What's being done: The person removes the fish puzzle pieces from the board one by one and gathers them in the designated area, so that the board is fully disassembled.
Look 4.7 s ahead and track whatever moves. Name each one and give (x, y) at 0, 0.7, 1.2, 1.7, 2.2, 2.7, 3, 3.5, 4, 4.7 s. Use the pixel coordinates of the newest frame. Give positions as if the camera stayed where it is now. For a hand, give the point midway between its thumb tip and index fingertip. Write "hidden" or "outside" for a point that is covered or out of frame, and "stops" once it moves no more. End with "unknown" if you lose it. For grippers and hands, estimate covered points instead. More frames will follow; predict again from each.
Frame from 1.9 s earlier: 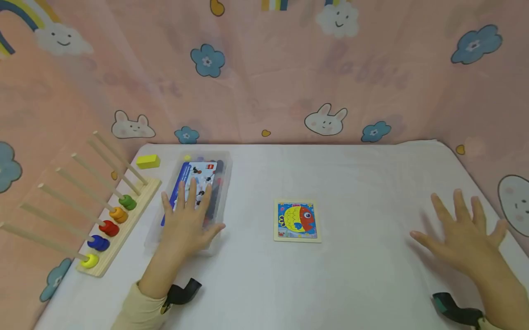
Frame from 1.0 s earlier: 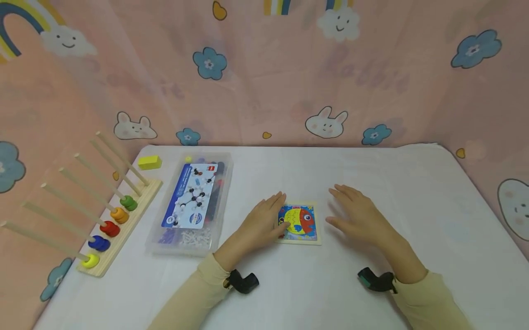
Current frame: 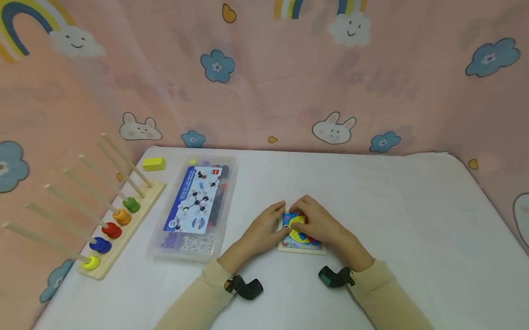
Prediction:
blue corner puzzle piece with a yellow patch: (289, 217) (289, 216) (289, 216) (289, 216) (292, 214) (314, 206) (334, 204) (349, 204) stops
right hand: (298, 218) (297, 218) (298, 217) (298, 215) (301, 211) (324, 202) (344, 200) (360, 201) stops

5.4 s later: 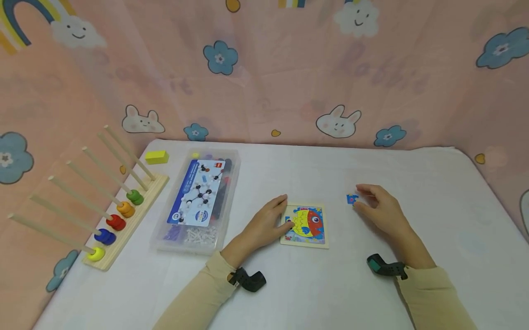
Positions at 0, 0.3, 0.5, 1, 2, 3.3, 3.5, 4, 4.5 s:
right hand: (362, 194) (355, 195) (348, 197) (328, 204) (310, 214) (310, 213) (311, 211) stops

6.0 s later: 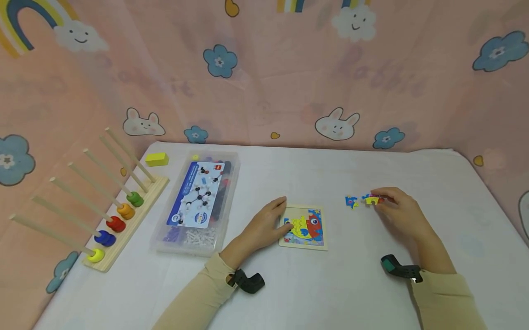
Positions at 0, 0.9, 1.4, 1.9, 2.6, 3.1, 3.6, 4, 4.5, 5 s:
right hand: (380, 197) (385, 200) (384, 200) (384, 196) (370, 196) (349, 201) (327, 209) (320, 212) (319, 216) (319, 216)

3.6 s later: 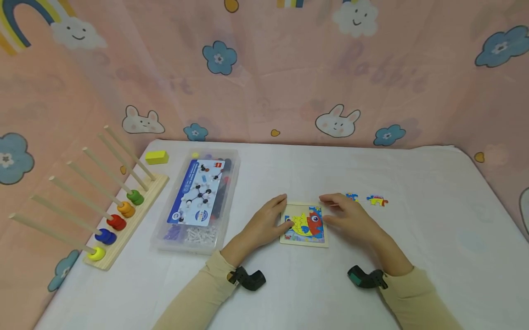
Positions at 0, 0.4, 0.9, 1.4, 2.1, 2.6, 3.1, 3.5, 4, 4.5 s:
blue and red fish-eye puzzle piece: (316, 212) (316, 212) (316, 212) (315, 213) (316, 213) (316, 212) (315, 212) (316, 211) (318, 210) (330, 204)
right hand: (328, 207) (321, 209) (320, 214) (320, 214) (320, 213) (322, 210) (322, 210) (322, 210) (323, 208) (337, 201)

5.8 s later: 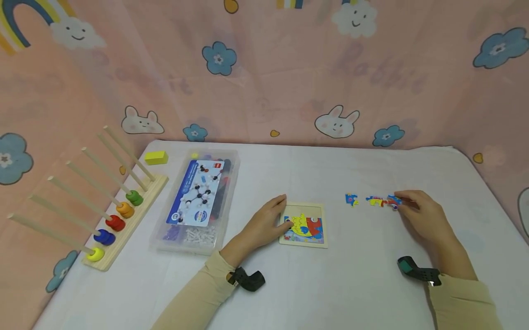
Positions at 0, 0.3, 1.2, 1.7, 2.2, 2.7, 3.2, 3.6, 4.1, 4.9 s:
right hand: (403, 198) (406, 199) (408, 198) (400, 194) (376, 197) (348, 206) (311, 218) (298, 220) stops

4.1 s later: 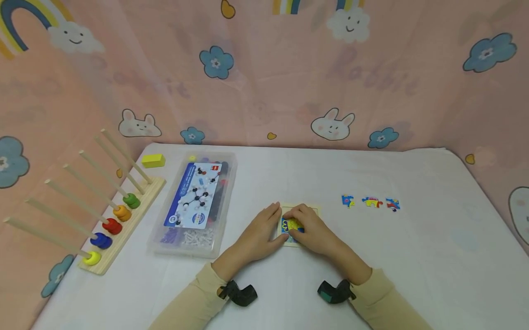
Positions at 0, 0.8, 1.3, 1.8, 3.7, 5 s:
blue and yellow fish-tail puzzle piece: (288, 225) (290, 224) (289, 223) (293, 221) (353, 219) (352, 219)
right hand: (293, 224) (294, 223) (294, 222) (298, 220) (356, 218) (356, 215)

